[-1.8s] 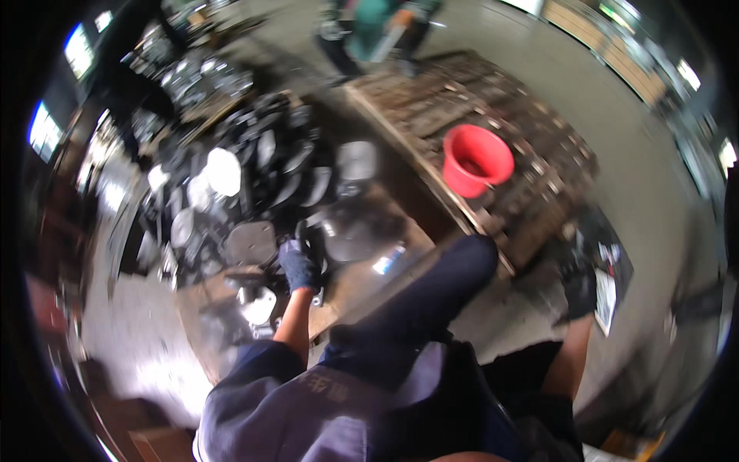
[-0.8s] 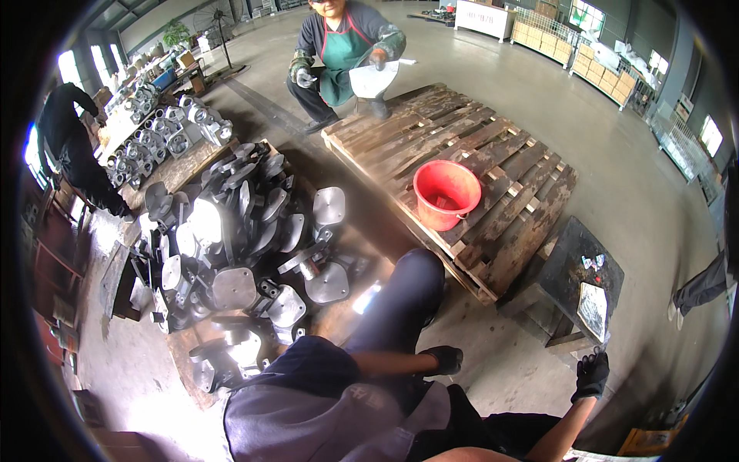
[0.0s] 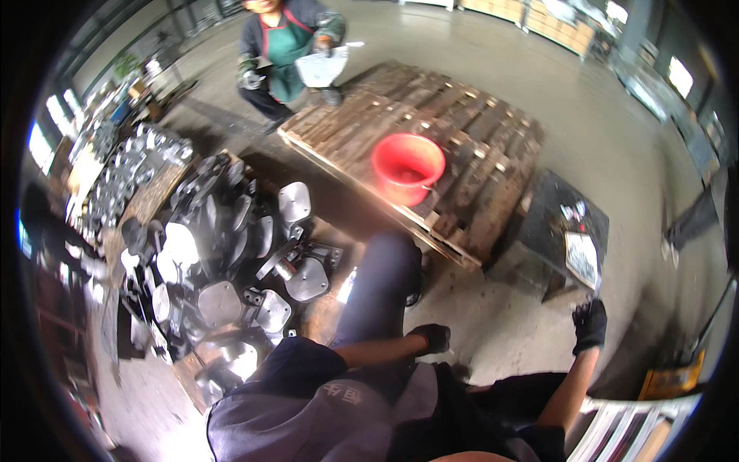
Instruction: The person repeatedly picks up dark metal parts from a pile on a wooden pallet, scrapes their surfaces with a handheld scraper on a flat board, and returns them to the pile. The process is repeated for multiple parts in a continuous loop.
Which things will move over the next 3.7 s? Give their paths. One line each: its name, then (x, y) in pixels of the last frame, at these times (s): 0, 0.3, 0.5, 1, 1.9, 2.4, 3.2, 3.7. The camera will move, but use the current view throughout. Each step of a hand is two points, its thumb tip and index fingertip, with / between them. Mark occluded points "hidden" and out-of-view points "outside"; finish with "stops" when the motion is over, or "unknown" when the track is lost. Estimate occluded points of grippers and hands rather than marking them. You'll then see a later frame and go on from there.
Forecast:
small metal scraper: (596, 291) (581, 299) (584, 309) (583, 288) (583, 283) (576, 282) (573, 278) (574, 276)
left hand: (442, 347)/(439, 346) (437, 348)/(438, 347) (439, 352)/(439, 348) (518, 276)/(526, 259) (560, 265)/(572, 234) (558, 264)/(569, 234) (551, 263)/(563, 230) (547, 260)/(556, 222)
right hand: (597, 298)/(591, 299) (580, 308)/(576, 312) (581, 315)/(576, 317) (581, 292)/(575, 293) (584, 285)/(582, 288) (574, 288)/(572, 284) (572, 283)/(568, 282) (573, 281)/(574, 280)

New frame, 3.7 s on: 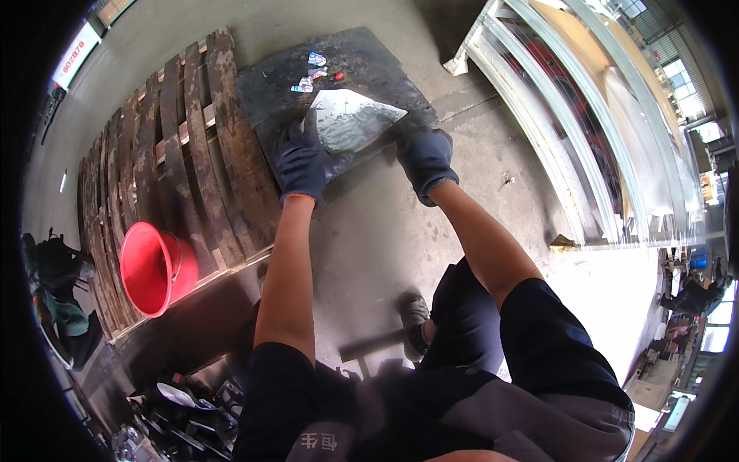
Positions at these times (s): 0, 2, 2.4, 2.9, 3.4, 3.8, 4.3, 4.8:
small metal scraper: (398, 129) (372, 130) (374, 136) (368, 131) (377, 121) (363, 128) (406, 122) (404, 128)
left hand: (349, 154)/(311, 107) (336, 145)/(314, 113) (340, 146)/(313, 111) (338, 144)/(314, 109) (337, 148)/(312, 112) (327, 144)/(310, 112) (348, 152)/(312, 110) (347, 153)/(313, 109)
right hand: (404, 137)/(403, 131) (383, 150)/(375, 145) (381, 147)/(377, 142) (374, 149)/(367, 141) (381, 141)/(381, 141) (374, 139)/(363, 126) (419, 130)/(411, 123) (414, 135)/(406, 131)

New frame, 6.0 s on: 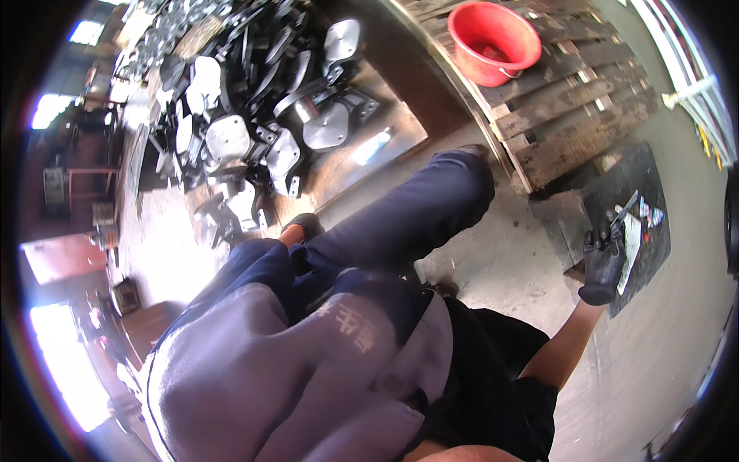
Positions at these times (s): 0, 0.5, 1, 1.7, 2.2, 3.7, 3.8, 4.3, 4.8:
small metal scraper: (625, 209) (615, 149) (598, 125) (631, 150) (613, 125) (643, 162) (636, 156) (635, 180) (640, 184)
left hand: (323, 237)/(320, 240) (325, 266)/(325, 270) (330, 275)/(326, 278) (331, 261)/(330, 258) (319, 279)/(320, 283) (260, 208)/(264, 211) (228, 196)/(231, 198) (214, 139)/(214, 142) (225, 132)/(228, 129)
right hand: (616, 226)/(609, 214) (606, 175)/(599, 147) (587, 150)/(579, 128) (615, 173)/(601, 150) (613, 151)/(597, 124) (621, 185)/(626, 163) (618, 183)/(619, 162) (608, 194)/(619, 174) (625, 211)/(626, 187)

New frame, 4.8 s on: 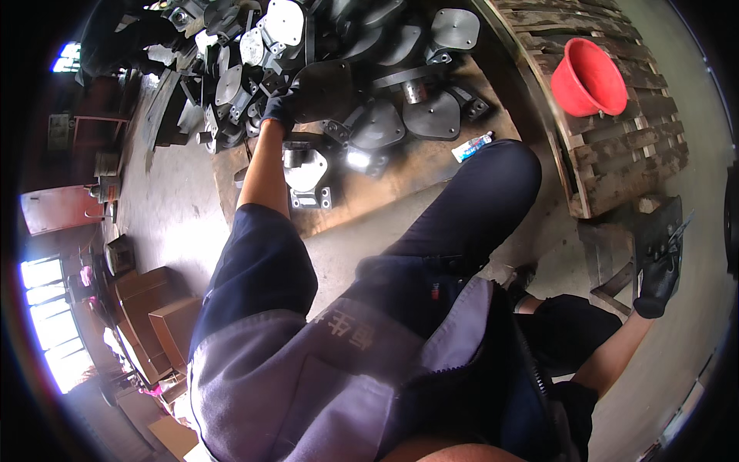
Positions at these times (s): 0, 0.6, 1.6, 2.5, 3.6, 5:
small metal scraper: (681, 229) (676, 246) (651, 346) (621, 305) (634, 258) (632, 256)
dark metal part with oval flange: (321, 91) (332, 94) (525, 110) (631, 194) stops
left hand: (301, 91)/(303, 89) (320, 95)/(322, 96) (507, 92)/(500, 81) (642, 170)/(640, 171) stops
right hand: (669, 247)/(670, 229) (666, 260)/(665, 249) (639, 354)/(643, 339) (609, 317)/(618, 305) (624, 267)/(626, 266) (622, 264)/(626, 261)

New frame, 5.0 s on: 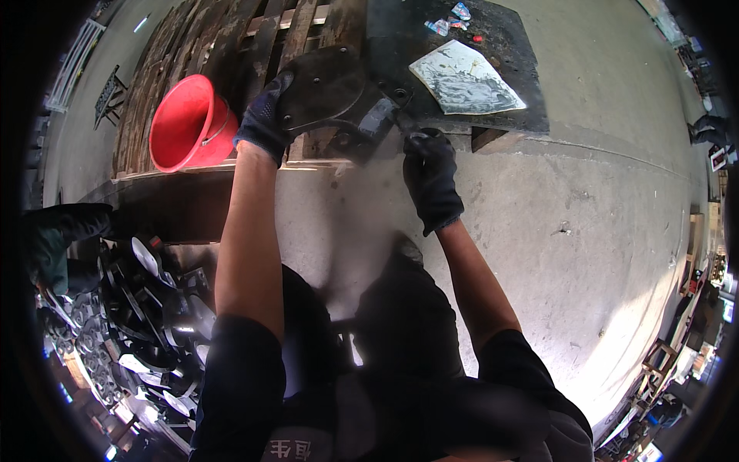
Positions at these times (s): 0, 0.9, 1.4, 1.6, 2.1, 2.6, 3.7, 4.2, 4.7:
small metal scraper: (405, 124) (411, 124) (399, 134) (391, 151) (525, 64) (293, 194) (450, 57) (553, 41) (502, 42)
dark metal part with oval flange: (329, 92) (330, 91) (330, 92) (330, 91) (349, 96) (208, 192) (228, 428) (245, 409) (249, 415)
left hand: (284, 76)/(301, 72) (285, 76)/(302, 72) (285, 78)/(300, 76) (286, 77)/(304, 74) (304, 87)/(313, 70) (198, 248)/(199, 257) (214, 447)/(222, 447) (249, 422)/(248, 426) (254, 415)/(254, 414)
right hand: (412, 147)/(408, 140) (418, 149)/(415, 140) (408, 157)/(404, 157) (410, 167)/(404, 167) (526, 162)/(522, 107) (359, 249)/(339, 206) (475, 64)/(463, 40) (576, 64)/(563, 37) (530, 58)/(521, 37)

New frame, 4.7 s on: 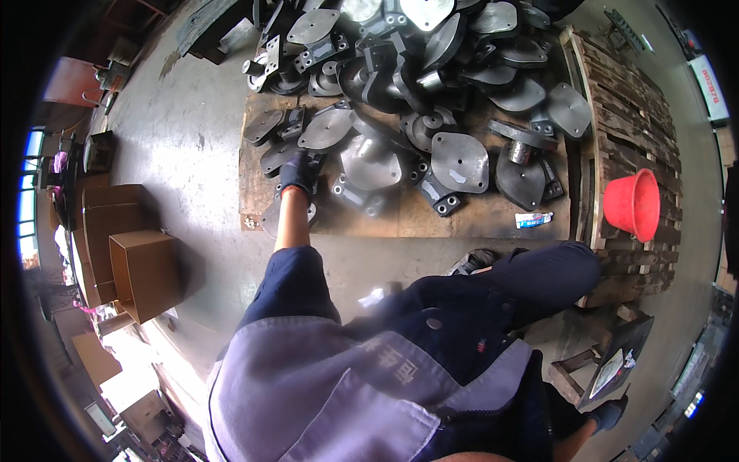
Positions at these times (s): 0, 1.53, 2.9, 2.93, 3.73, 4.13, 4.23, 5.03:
small metal scraper: (627, 390) hidden hidden hidden (620, 379) (609, 408) stops
dark metal part with oval flange: (326, 129) (393, 144) (390, 140) (388, 140) (546, 154) (654, 359) (651, 373) (639, 336)
left hand: (309, 159)/(306, 156) (365, 139)/(360, 142) (363, 124)/(374, 129) (366, 122)/(375, 128) (520, 107)/(515, 93) (663, 304)/(662, 295) (659, 326)/(659, 320) (655, 305)/(649, 295)
right hand: (622, 402)/(626, 397) (616, 390)/(619, 386) (617, 388)/(623, 381) (617, 385)/(623, 379) (614, 385)/(624, 383) (601, 407)/(606, 407) (599, 410)/(604, 411) (600, 413)/(603, 407)

